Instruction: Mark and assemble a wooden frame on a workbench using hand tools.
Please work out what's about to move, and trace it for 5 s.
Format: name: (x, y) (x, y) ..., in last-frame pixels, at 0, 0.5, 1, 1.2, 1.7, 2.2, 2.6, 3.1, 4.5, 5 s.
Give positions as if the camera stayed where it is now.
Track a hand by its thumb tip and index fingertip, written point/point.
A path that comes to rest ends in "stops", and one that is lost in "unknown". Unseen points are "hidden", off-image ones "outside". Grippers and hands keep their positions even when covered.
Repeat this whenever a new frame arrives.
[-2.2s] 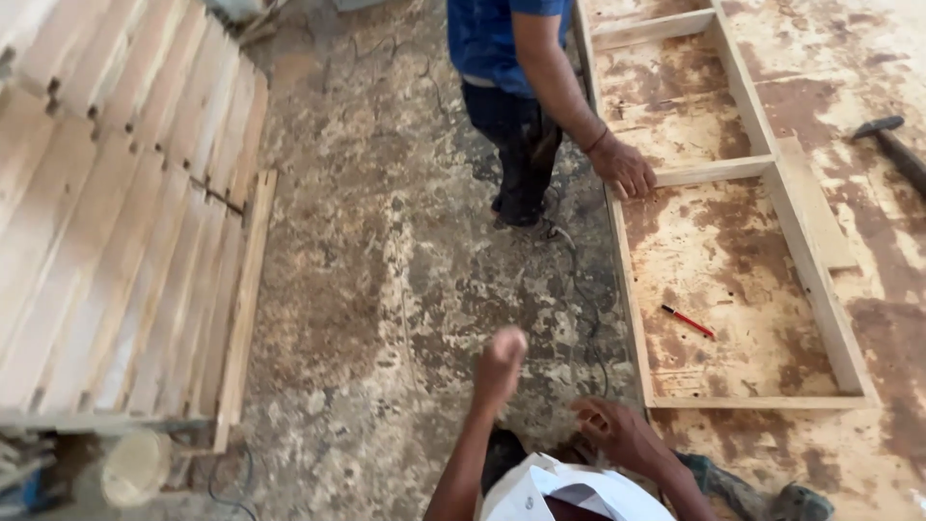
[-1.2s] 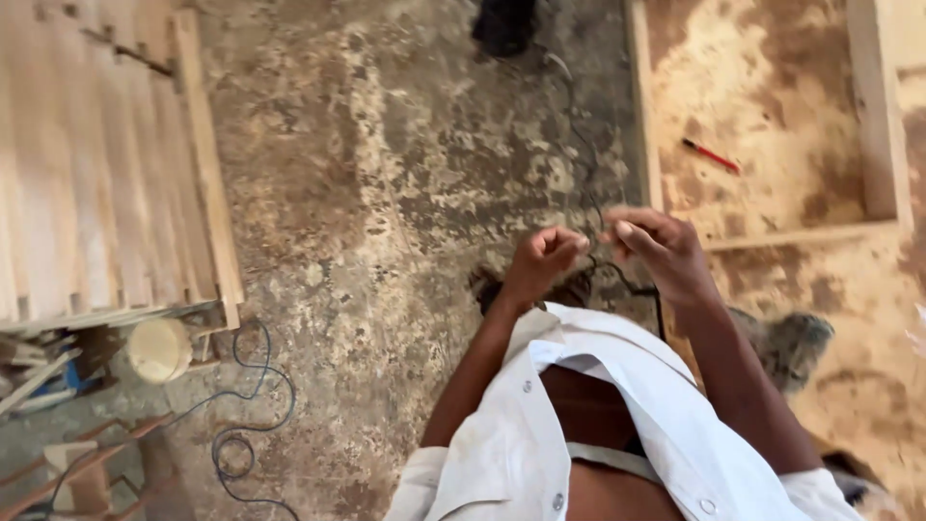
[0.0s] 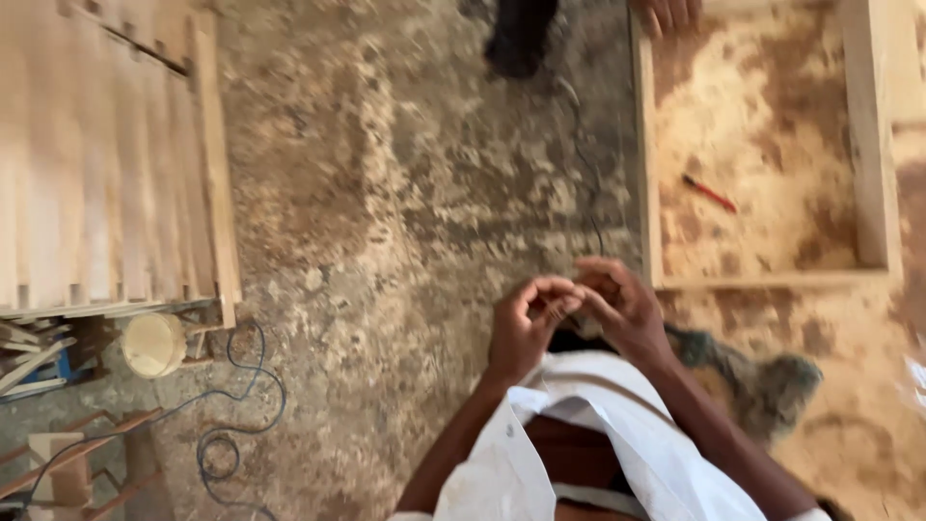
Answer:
left hand: (568, 294)/(565, 290) (531, 294)/(538, 305) unknown
right hand: (583, 290)/(581, 266) (553, 301)/(547, 283) (552, 284)/(561, 296) (543, 291)/(557, 294) (519, 316)/(515, 293) (527, 336)/(524, 323) (526, 343)/(532, 329) (550, 355)/(552, 339) (705, 218)/(709, 221) (708, 209)/(713, 215)

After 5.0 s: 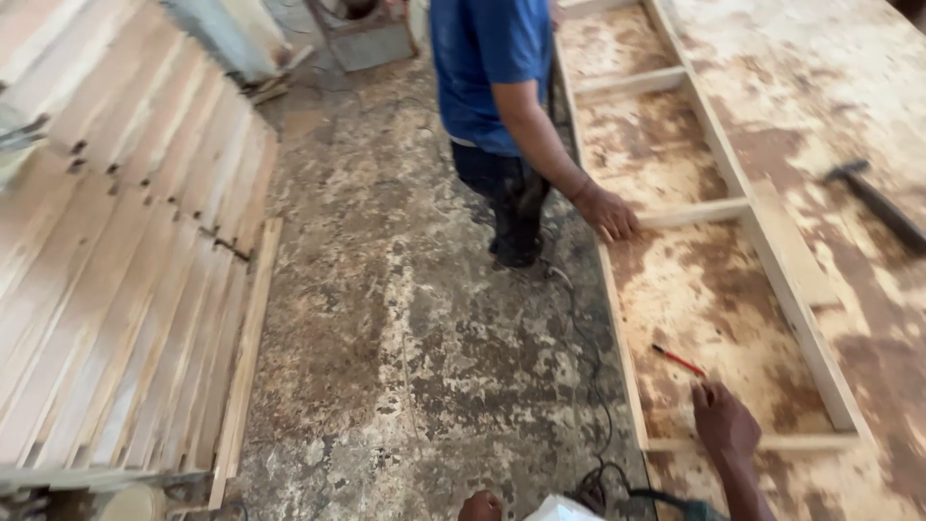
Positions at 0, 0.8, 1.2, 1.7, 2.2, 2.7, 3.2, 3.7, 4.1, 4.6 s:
ladder-shaped wooden frame: (692, 214) (692, 214) (692, 214) (692, 214) (692, 214) (692, 214) (692, 214) (692, 214) (692, 214) (742, 343)
left hand: (501, 503)/(501, 504) (514, 499)/(517, 505) (578, 455)/(573, 443) (645, 412)/(655, 367) (635, 416)/(650, 375) (625, 423)/(664, 388) (625, 418)/(665, 385) (628, 368)/(648, 321) (636, 318)/(653, 303) (654, 304)/(656, 305)
right hand: (696, 383)/(704, 389) (712, 389)/(720, 396) (728, 415)/(734, 430) (735, 443)/(739, 453) (735, 448)/(733, 457) (738, 451)/(739, 464) (735, 453)/(740, 463) (737, 452)/(744, 467) (723, 428)/(724, 434) (671, 397)/(679, 398)

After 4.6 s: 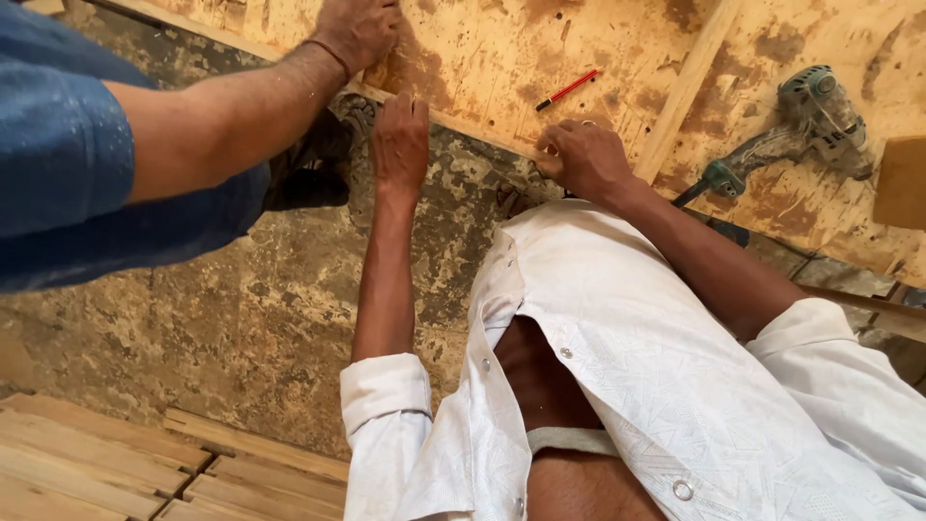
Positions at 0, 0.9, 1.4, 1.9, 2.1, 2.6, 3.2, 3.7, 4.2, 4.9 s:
ladder-shaped wooden frame: (521, 58) (508, 19) outside (489, 51) (480, 71) (471, 79) (472, 76) (464, 55) (480, 32) (450, 12)
left hand: (418, 107)/(421, 106) (424, 114)/(415, 95) (502, 133)/(398, 89) (501, 143)/(401, 93) (500, 144)/(401, 92) (502, 144)/(400, 93) (504, 144)/(399, 93) (506, 145)/(406, 98) (504, 148)/(411, 105) (507, 162)/(403, 115)
right hand: (537, 159)/(542, 148) (534, 149)/(541, 139) (530, 150)/(538, 136) (679, 63)/(723, 35) (681, 69)/(700, 64) (679, 72)/(695, 67) (679, 68)/(698, 62) (679, 69)/(702, 61) (687, 64)/(722, 20) (657, 83)/(728, 28)

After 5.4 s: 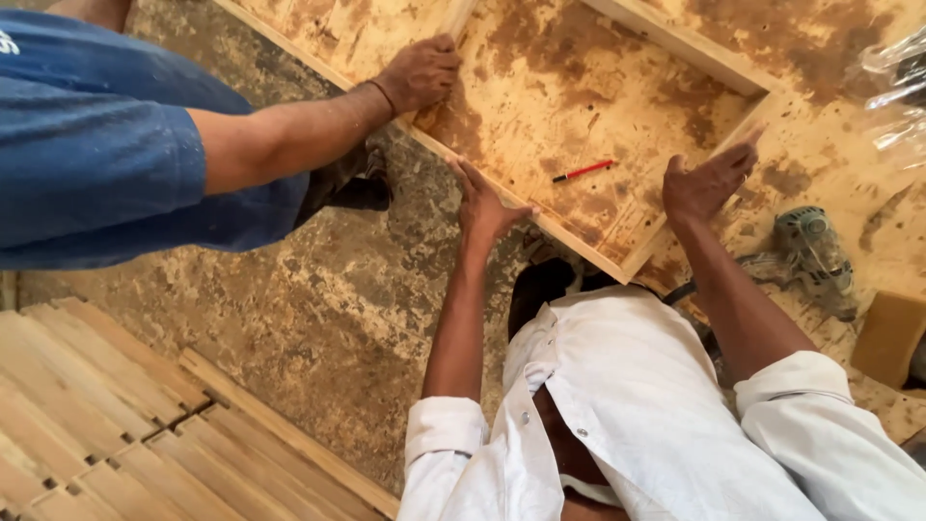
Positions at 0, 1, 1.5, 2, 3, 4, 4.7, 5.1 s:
ladder-shaped wooden frame: (535, 87) (545, 113) (542, 110) (544, 108) (474, 78) (461, 77) (438, 77) (435, 77)
left hand: (536, 208)/(453, 156) (532, 212)/(447, 156) (533, 213)/(454, 153) (534, 210)/(451, 156) (472, 194)/(427, 196) (470, 209)/(427, 213) (464, 205)/(421, 211) (472, 205)/(428, 211)
right hand: (678, 155)/(767, 127) (671, 156)/(755, 130) (667, 155)/(750, 134) (668, 156)/(755, 129) (668, 118)/(694, 85) (476, 2)/(482, 1) outside outside

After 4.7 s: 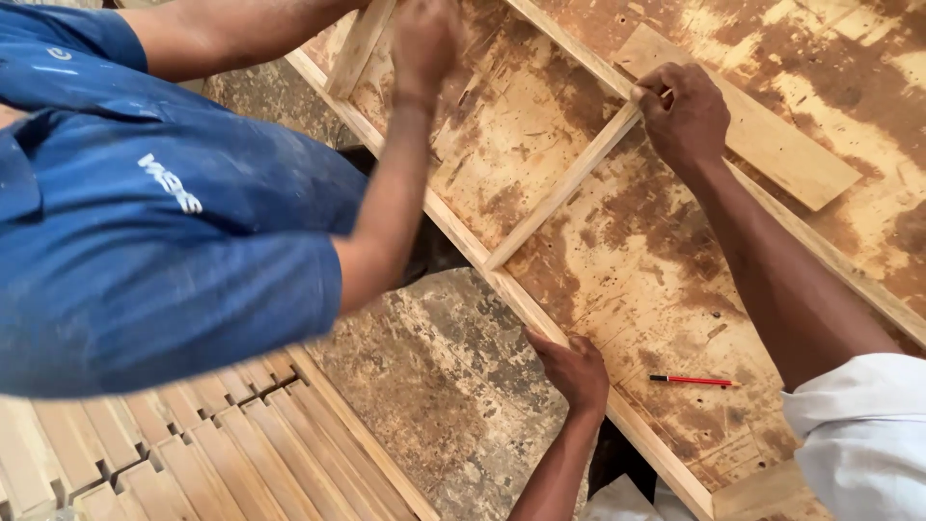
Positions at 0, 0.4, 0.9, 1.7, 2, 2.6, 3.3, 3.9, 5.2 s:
ladder-shaped wooden frame: (572, 188) (566, 186) (522, 151) (509, 105) (481, 91) (474, 80) (470, 76) (489, 96) (502, 110)
left hand: (574, 337)/(521, 330) (582, 333)/(529, 326) (574, 352)/(517, 327) (422, 15)/outside outside outside outside (456, 156)/(433, 135) (481, 242)/(441, 219)
right hand: (639, 91)/(645, 95) (637, 84)/(648, 85) (652, 83)/(674, 88) (702, 66)/(719, 87) (707, 60)/(724, 75) (701, 64)/(714, 81) (716, 54)/(733, 70) (702, 68)/(718, 86) (707, 115)/(714, 136)

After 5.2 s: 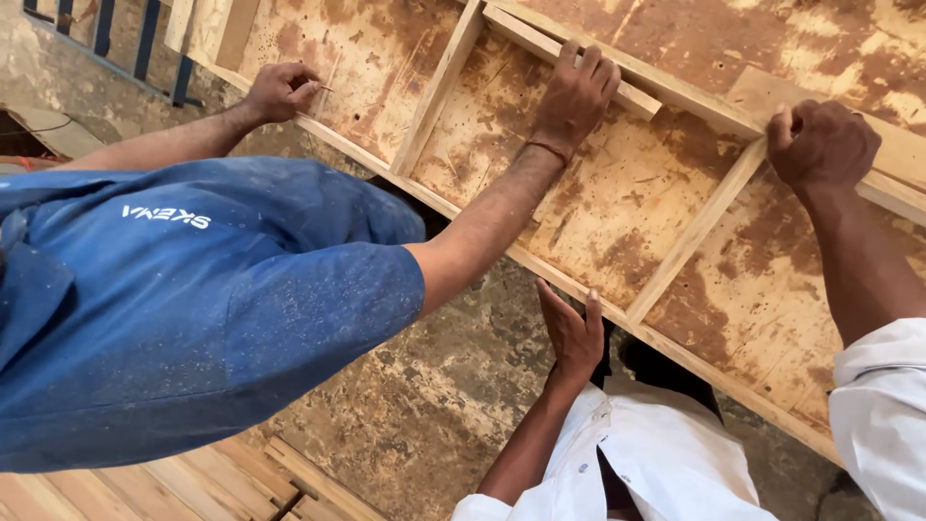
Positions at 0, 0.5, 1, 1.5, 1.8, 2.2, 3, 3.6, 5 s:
ladder-shaped wooden frame: (564, 166) (558, 157) (559, 152) (558, 158) (562, 159) (564, 167) (565, 170) (564, 179) (562, 186)
short wooden strip: (572, 61) (572, 61) (579, 50) (572, 41) (571, 46) (574, 55) (572, 59) (575, 72) (610, 82)
left hand: (593, 294)/(537, 281) (684, 199)/(655, 149) (601, 50)/(548, 18) (593, 55)/(540, 9) (590, 65)/(543, 13) (544, 51)/(542, 52) (540, 54)/(547, 45) (471, 39)/outside (585, 183)/(524, 180)
right hand: (790, 122)/(799, 140) (796, 114)/(807, 143) (806, 110)/(817, 132) (809, 114)/(819, 141) (811, 116)/(823, 146) (814, 128)/(823, 151) (812, 128)/(823, 153) (813, 139)/(826, 169) (522, 48)/(500, 7)

